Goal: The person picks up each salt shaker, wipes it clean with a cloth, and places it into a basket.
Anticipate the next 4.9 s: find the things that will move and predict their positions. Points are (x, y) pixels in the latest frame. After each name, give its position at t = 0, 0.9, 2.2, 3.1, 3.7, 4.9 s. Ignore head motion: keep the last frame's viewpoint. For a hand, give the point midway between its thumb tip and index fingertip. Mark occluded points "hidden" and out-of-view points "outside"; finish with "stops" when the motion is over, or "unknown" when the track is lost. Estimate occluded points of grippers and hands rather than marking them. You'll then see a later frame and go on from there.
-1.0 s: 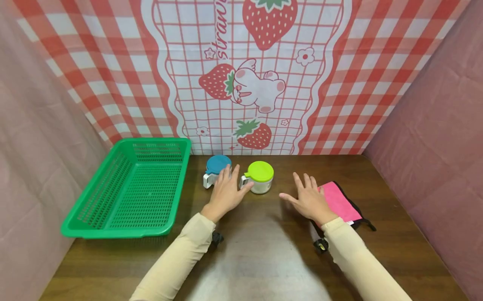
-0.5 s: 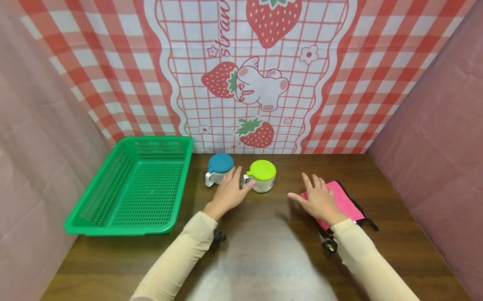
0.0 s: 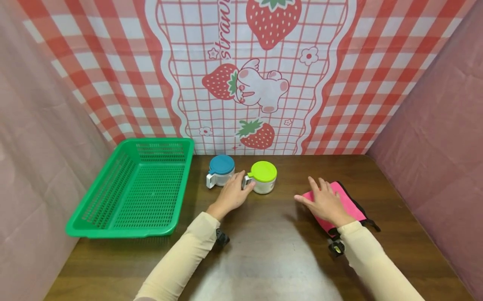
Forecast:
pink cloth with black trim: (343, 204) (343, 204) (343, 204) (329, 206) stops
left hand: (253, 176) (253, 178) (252, 179) (252, 178) (253, 180) (260, 185)
right hand: (306, 186) (316, 191) (327, 200) stops

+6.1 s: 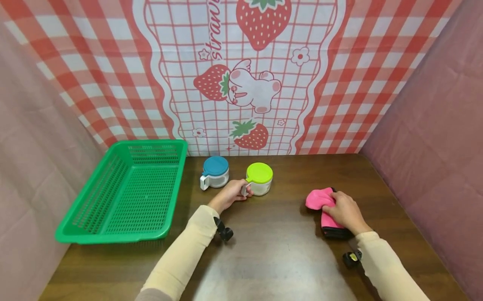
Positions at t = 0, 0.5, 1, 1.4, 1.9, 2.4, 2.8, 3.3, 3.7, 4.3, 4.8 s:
pink cloth with black trim: (325, 208) (324, 207) (321, 209) (321, 210) (320, 211) (321, 209) (319, 210) (315, 211) (312, 210) (307, 208) (303, 207)
left hand: (253, 186) (257, 186) (257, 187) (261, 190) (262, 192) (256, 190) (253, 190) (252, 189) (251, 188) stops
right hand: (329, 201) (327, 197) (322, 197) (322, 198) (322, 198) (325, 198) (322, 199) (318, 199) (312, 195) (309, 191) (305, 192)

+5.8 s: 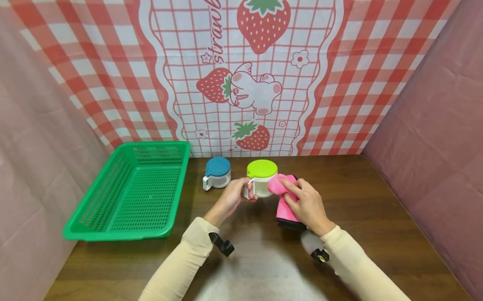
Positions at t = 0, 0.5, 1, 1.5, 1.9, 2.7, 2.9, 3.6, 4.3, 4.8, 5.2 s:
pink cloth with black trim: (285, 201) (282, 203) (276, 204) (274, 204) (275, 207) (273, 199) (271, 202) (277, 208) (278, 203) (271, 205) (272, 210)
right hand: (286, 187) (282, 189) (278, 190) (273, 194) (274, 198) (273, 188) (271, 192) (275, 198) (279, 188) (273, 192) (272, 196)

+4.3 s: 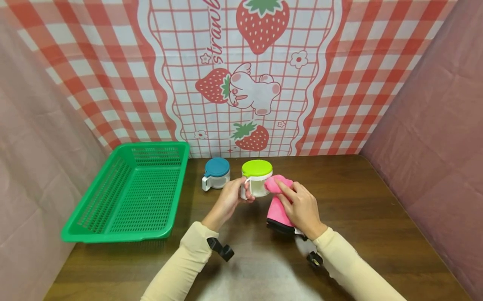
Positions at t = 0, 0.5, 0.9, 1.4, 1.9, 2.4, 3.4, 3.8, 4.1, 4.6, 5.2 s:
pink cloth with black trim: (278, 203) (271, 205) (271, 210) (270, 206) (270, 205) (275, 205) (273, 206) (272, 207) (274, 207) (275, 204) (278, 204)
left hand: (251, 184) (248, 181) (248, 182) (251, 184) (252, 185) (252, 187) (248, 186) (247, 186) (246, 188) (242, 189) (239, 190)
right hand: (279, 188) (273, 192) (272, 196) (274, 188) (277, 183) stops

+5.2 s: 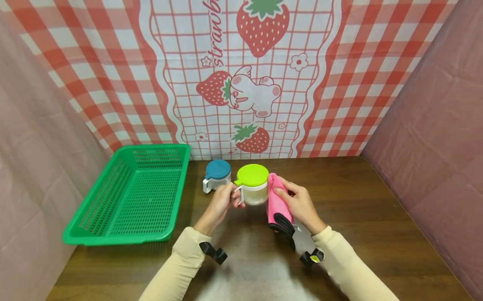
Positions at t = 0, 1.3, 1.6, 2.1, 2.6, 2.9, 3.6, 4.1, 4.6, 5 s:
salt shaker with lime green lid: (253, 184) (254, 191) (254, 192) (256, 191) (254, 193) (255, 194) (253, 188) (250, 187) (248, 188) (251, 193)

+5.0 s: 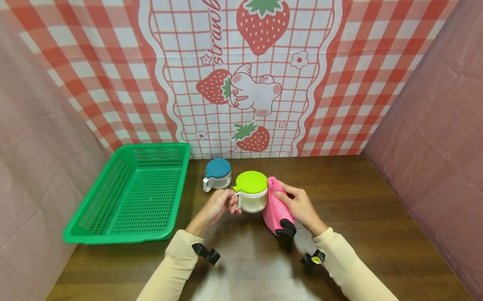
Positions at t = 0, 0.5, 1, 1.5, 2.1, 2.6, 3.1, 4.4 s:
salt shaker with lime green lid: (251, 191) (255, 198) (256, 200) (256, 200) (257, 199) (257, 199) (252, 198) (254, 202)

